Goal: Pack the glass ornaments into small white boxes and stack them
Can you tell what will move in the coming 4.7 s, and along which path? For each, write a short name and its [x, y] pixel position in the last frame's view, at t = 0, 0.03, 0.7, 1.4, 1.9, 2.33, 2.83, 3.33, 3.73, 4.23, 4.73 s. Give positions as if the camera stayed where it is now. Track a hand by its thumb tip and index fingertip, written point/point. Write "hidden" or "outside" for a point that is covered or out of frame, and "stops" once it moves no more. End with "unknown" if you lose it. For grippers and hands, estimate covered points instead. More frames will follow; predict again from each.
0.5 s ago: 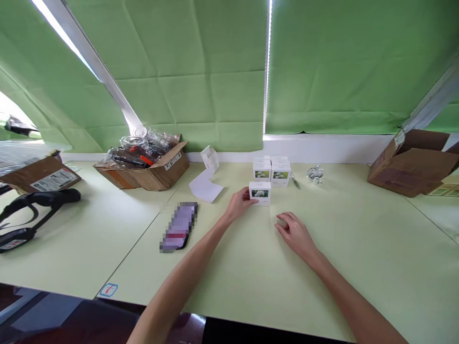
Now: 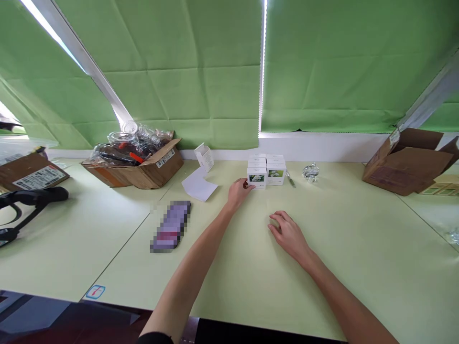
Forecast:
open white box with printed text: [204, 158] [204, 158] [204, 158] [202, 150] [255, 198] [264, 212] [264, 208] [264, 210] [260, 199] [256, 190] [256, 189]
left hand: [254, 187]/[251, 185] [254, 187]/[251, 185] [233, 177]/[232, 170] [208, 152]/[202, 146] [248, 189]/[248, 181] [259, 214]/[252, 192] [262, 223]/[255, 214] [264, 222]/[262, 204] [263, 216]/[260, 205] [252, 205]/[251, 195] [252, 205]/[249, 193]
right hand: [272, 225]/[268, 220] [272, 225]/[268, 220] [271, 227]/[269, 222] [272, 226]/[268, 222] [272, 223]/[272, 210] [270, 221]/[270, 214] [272, 220]/[272, 215] [261, 229]/[263, 207] [264, 227]/[260, 207] [293, 200]/[290, 194] unknown

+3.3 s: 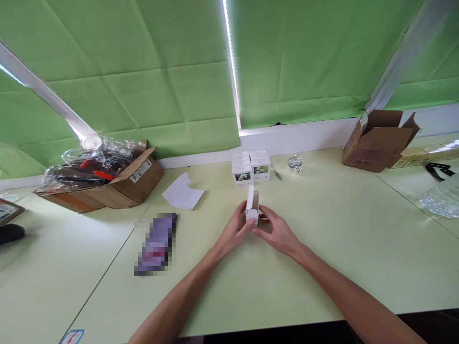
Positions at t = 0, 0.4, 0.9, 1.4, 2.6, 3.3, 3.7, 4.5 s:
open white box with printed text: [252, 208] [247, 198] [243, 190] stops
white folded cardboard insert: [182, 194] [182, 194] [182, 194] [182, 194] [185, 194] [190, 194] [182, 197] [246, 214]
left hand: [255, 221]/[251, 202] [254, 215]/[250, 204] [242, 205]/[239, 195] [242, 205]/[238, 193] [179, 197]/[178, 197] [183, 201]/[183, 199] [165, 196]/[172, 186] [231, 232]/[228, 205]
right hand: [253, 229]/[253, 206] [256, 226]/[250, 205] [281, 193]/[278, 188] unknown

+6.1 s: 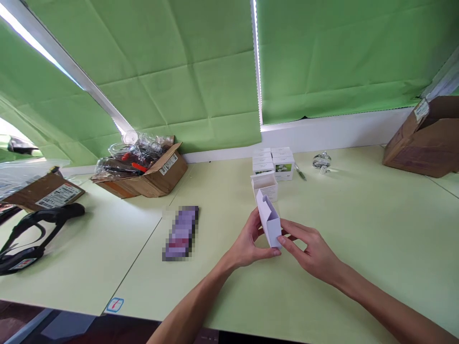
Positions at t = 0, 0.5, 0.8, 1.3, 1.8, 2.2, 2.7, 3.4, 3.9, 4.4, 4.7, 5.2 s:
open white box with printed text: [265, 184] [265, 184] [265, 184] [265, 184] [265, 184] [265, 191] [286, 218] [288, 217] [291, 215] [291, 211] [289, 210] [287, 207]
white folded cardboard insert: [269, 220] [271, 226] [271, 214] [279, 216] [293, 201] [296, 198] [301, 201] [306, 201] [304, 200] [296, 201] [290, 203] [288, 201]
left hand: [282, 254]/[272, 206] [277, 262]/[278, 217] [279, 242]/[266, 208] [281, 236]/[259, 208] [259, 211]/[249, 191] [262, 194]/[261, 181] [279, 220]/[282, 204] [276, 219]/[278, 212] [280, 218]/[282, 213] [280, 216]/[280, 197] [279, 214]/[280, 195] [275, 211]/[281, 210]
right hand: [281, 238]/[268, 217] [281, 235]/[276, 213] [278, 236]/[274, 215] [279, 225]/[278, 217] [295, 207]/[295, 199] [300, 207]/[300, 199] [304, 213]/[300, 203] [311, 211]/[305, 191] [310, 206]/[309, 181] [309, 207]/[306, 185] [306, 207]/[299, 192] [296, 215]/[288, 207]

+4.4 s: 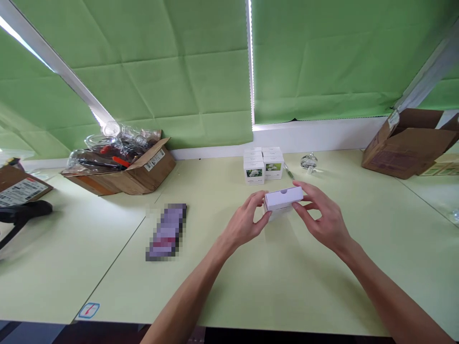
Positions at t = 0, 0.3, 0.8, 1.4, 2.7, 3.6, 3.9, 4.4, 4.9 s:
open white box with printed text: [279, 208] [278, 207] [276, 205] [276, 204] [264, 195] [263, 195] [258, 190] [254, 187] [254, 187]
white folded cardboard insert: [284, 198] [278, 200] [276, 199] [276, 197] [263, 188] [263, 190] [258, 185] [254, 179] [254, 179]
round glass ornament: [309, 161] [309, 161] [309, 161] [309, 161] [309, 161] [308, 162] [312, 159] [281, 206] [278, 208]
left hand: [269, 213]/[270, 194] [268, 211]/[269, 192] [265, 209]/[270, 207] [265, 207]/[269, 199] [254, 199]/[257, 194] [259, 207]/[247, 182] [255, 203]/[253, 193] [250, 201]/[247, 198] [274, 217]/[270, 203]
right hand: [296, 204]/[294, 183] [294, 204]/[287, 190] [284, 212]/[277, 204] [287, 206]/[283, 191] [313, 188]/[309, 181] [308, 162]/[309, 162] [310, 159]/[313, 159] [281, 208]/[282, 204] [308, 183]/[303, 183]

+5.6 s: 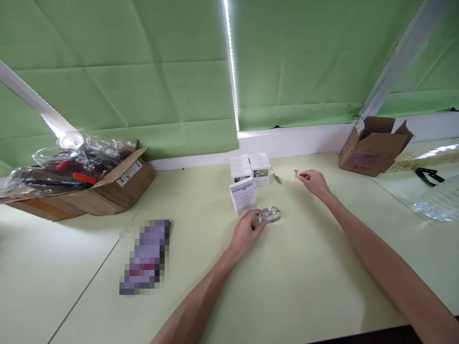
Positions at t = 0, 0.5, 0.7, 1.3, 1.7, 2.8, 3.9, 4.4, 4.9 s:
small glass peg piece: [299, 177] [270, 206] [270, 207] [268, 210] [268, 210] [269, 208] hidden [270, 208] [271, 207]
right hand: [297, 176]/[296, 180] [272, 206]/[265, 209] [274, 206]/[265, 210] [270, 209]/[266, 214] [272, 210]/[267, 211] [273, 207]/[271, 214] unknown

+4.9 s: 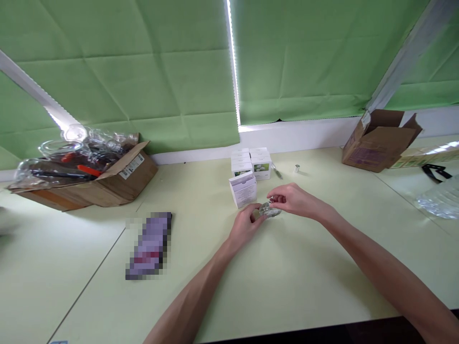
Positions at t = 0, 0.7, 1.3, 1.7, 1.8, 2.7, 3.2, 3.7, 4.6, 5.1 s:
open white box with printed text: [243, 190] [243, 190] [243, 190] [243, 190] [243, 190] [243, 190] [243, 190] [246, 192] [262, 209] [264, 206]
white folded cardboard insert: [242, 182] [242, 182] [242, 182] [242, 182] [242, 182] [242, 182] [242, 182] [245, 187] [262, 207] [262, 205]
round glass ornament: [270, 210] [269, 210] [270, 209] [270, 210] [270, 209] [269, 208] [269, 209] [270, 210] [264, 198] [263, 198]
small glass piece with metal cap: [297, 168] [296, 167] [274, 191] [270, 201] [269, 200] [272, 201] [272, 201] [272, 202] [278, 192] [272, 194]
left hand: [266, 215]/[264, 209] [266, 215]/[264, 209] [266, 215]/[265, 209] [265, 216]/[264, 209] [265, 215]/[264, 208] [268, 217]/[264, 210] [241, 196]/[236, 184] [244, 199]/[244, 195] [260, 214]/[259, 211] [260, 213]/[257, 198]
right hand: [270, 205]/[265, 201] [296, 167]/[294, 162] [275, 190]/[271, 188] [271, 202]/[273, 210] [271, 203]/[276, 211] [271, 215]/[273, 205] [270, 214]/[271, 212] [271, 214]/[278, 212] [272, 203]/[269, 195] [270, 201]/[266, 200]

